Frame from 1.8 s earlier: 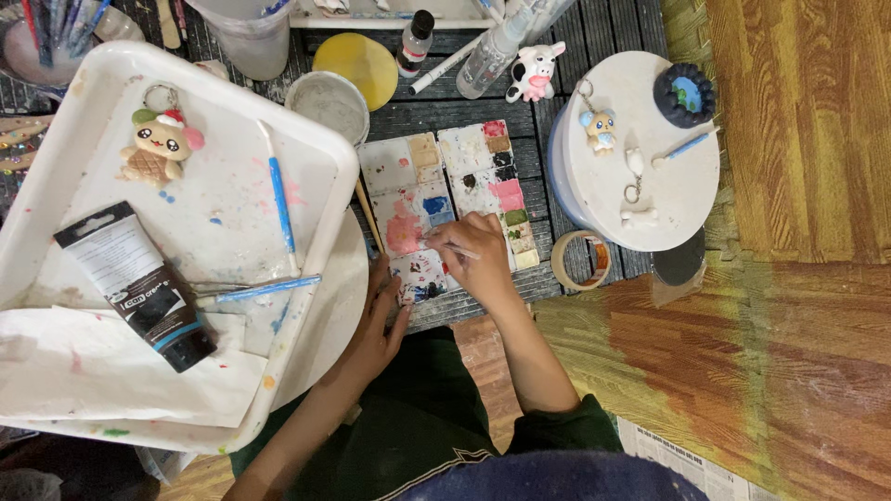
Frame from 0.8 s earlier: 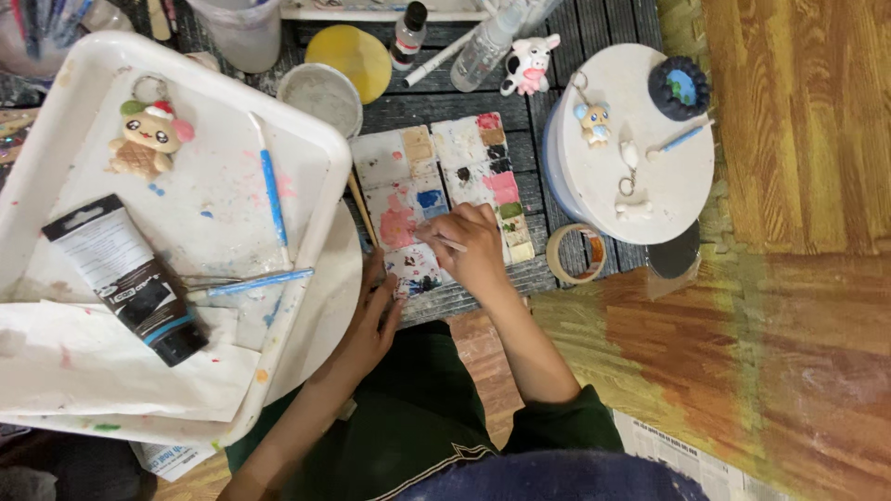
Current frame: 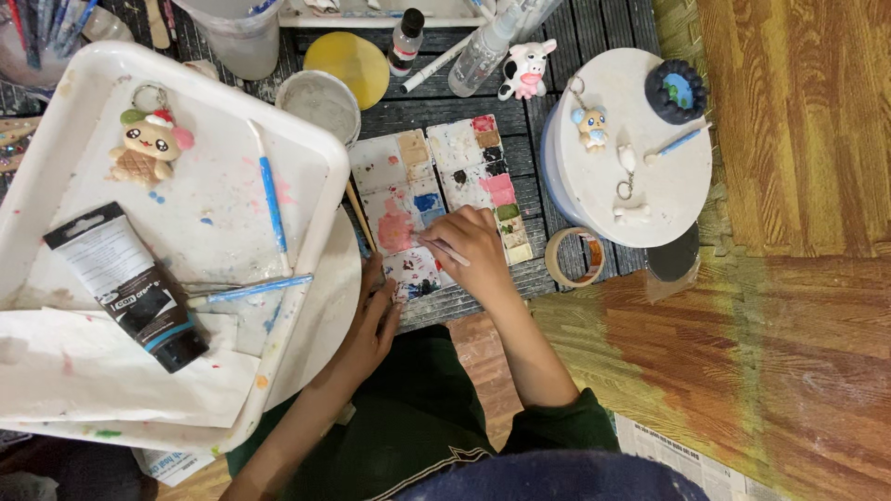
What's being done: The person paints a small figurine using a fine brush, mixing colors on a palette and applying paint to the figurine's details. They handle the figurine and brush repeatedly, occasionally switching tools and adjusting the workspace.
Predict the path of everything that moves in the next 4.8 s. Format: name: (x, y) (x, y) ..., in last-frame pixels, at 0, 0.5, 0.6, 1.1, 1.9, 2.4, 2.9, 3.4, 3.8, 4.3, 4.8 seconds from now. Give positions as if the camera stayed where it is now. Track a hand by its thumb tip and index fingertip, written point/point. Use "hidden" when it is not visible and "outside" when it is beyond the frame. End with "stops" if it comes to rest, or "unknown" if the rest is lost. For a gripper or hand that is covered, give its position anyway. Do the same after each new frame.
thin pale-handled paintbrush: (444, 249) (443, 236) (460, 230) (446, 250) (447, 256) (445, 254) (442, 246) (434, 242) (439, 247) (455, 247) (442, 253)
right hand: (425, 246)/(429, 240) (417, 235)/(425, 229) (425, 236)/(432, 226) (437, 249)/(453, 248) (435, 250)/(451, 252) (433, 246)/(450, 250) (427, 238)/(444, 242) (425, 235)/(440, 241) (429, 238)/(444, 243) (441, 254)/(456, 248) (424, 255)/(441, 253)

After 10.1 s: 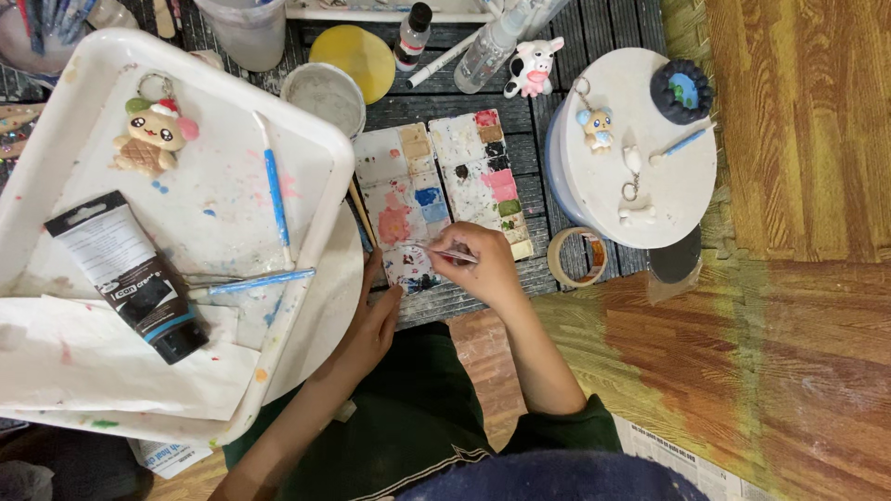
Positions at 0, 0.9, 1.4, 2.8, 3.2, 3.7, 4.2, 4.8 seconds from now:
right hand: (430, 254)/(445, 248) (423, 244)/(434, 239) (426, 251)/(439, 246) (428, 242)/(441, 237) (439, 248)/(452, 243) (426, 245)/(440, 240) (435, 252)/(440, 239) (427, 245)/(427, 241)

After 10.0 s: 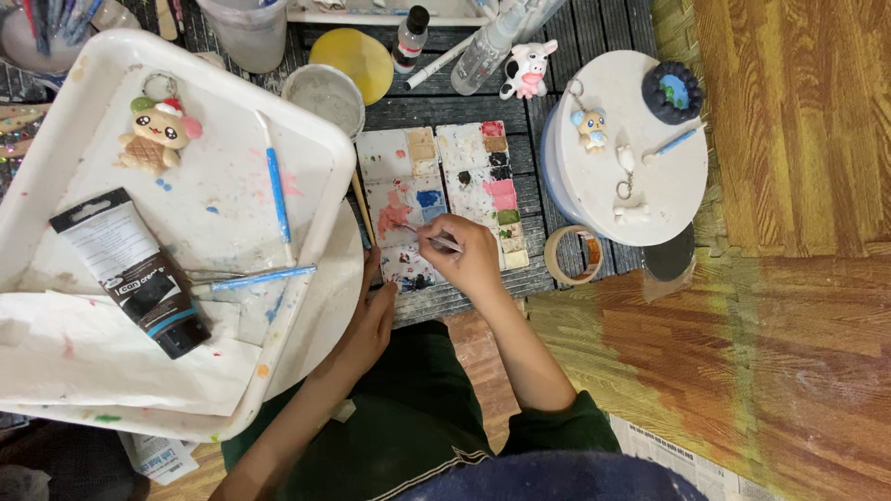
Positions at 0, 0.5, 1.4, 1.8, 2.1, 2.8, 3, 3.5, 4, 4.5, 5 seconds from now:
thin pale-handled paintbrush: (433, 238) (446, 238) (447, 232) (442, 243) (432, 246) (431, 252) (436, 249) (432, 236) (432, 240) (437, 238) (459, 239)
right hand: (422, 240)/(431, 235) (433, 242)/(441, 238) (431, 236)/(434, 227) (426, 244)/(430, 234) (418, 244)/(425, 237) (421, 248)/(424, 240) (424, 250)/(427, 240) (424, 239)/(425, 230) (421, 239)/(424, 231) (422, 234)/(419, 229) (443, 242)/(446, 230)

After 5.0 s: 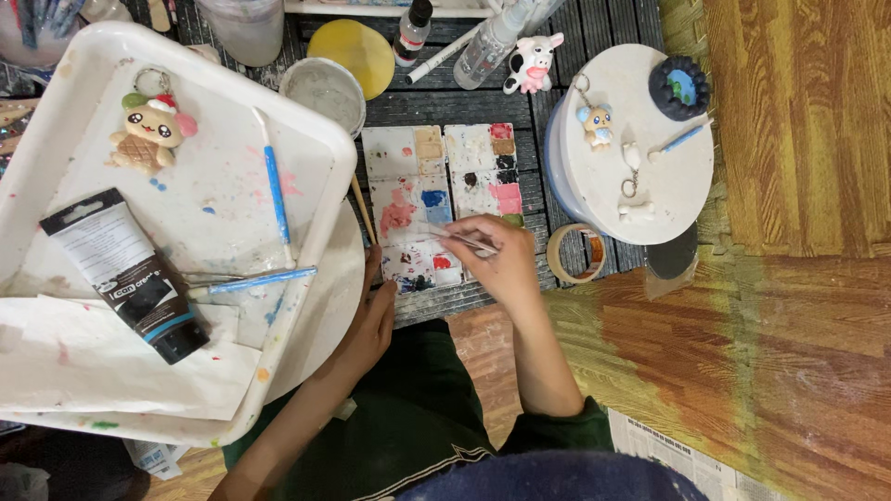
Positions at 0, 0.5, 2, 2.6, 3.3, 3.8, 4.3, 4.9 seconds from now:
thin pale-handled paintbrush: (461, 238) (466, 237) (442, 235) (453, 229) (438, 220) (448, 213) (444, 231) (449, 229)
right hand: (445, 241)/(448, 229) (440, 236)/(442, 226) (421, 228)/(429, 229) (424, 227)/(430, 225) (416, 213)/(426, 218) (430, 222)/(436, 210) (422, 224)/(434, 226) (427, 229)/(440, 226)

